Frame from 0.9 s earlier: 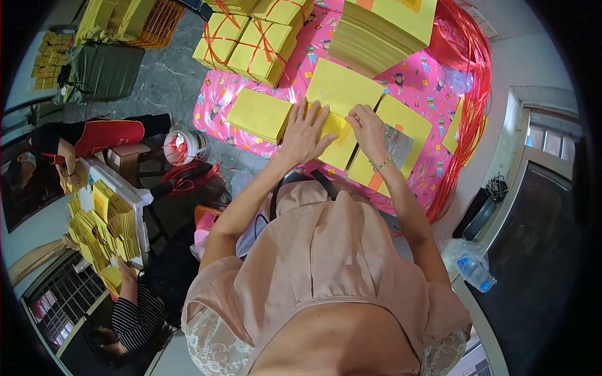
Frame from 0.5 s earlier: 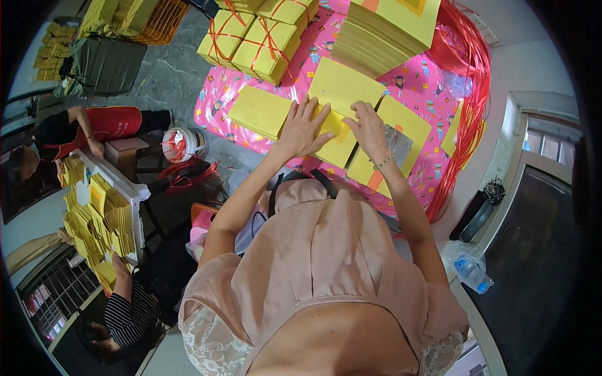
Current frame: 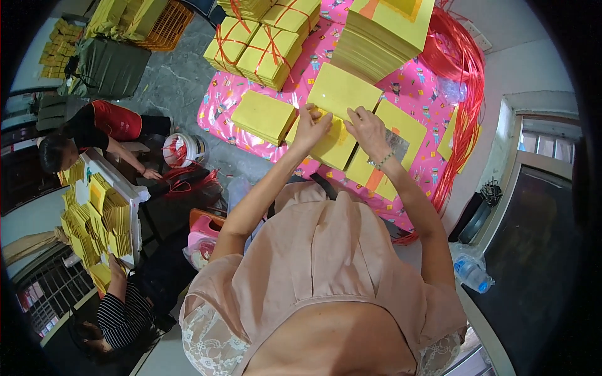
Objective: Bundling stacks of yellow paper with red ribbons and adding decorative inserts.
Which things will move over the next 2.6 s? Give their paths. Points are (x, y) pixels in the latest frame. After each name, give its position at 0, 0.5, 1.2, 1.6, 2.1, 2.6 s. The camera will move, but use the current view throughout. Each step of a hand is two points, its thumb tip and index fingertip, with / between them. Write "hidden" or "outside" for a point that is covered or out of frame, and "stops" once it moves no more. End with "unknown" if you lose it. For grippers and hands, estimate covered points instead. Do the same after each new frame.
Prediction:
folded yellow paper sheet: (344, 93) (347, 91) (260, 105) (265, 115) stops
left hand: (329, 112)/(318, 106) (336, 100)/(326, 105) (250, 115)/(240, 112) (255, 124)/(241, 122) (252, 128)/(230, 122) (261, 129)/(256, 114)
right hand: (347, 124)/(350, 111) (350, 123)/(352, 115) (353, 140)/(353, 130) (357, 142)/(356, 135) (355, 145)/(353, 138) (342, 159)/(346, 148)

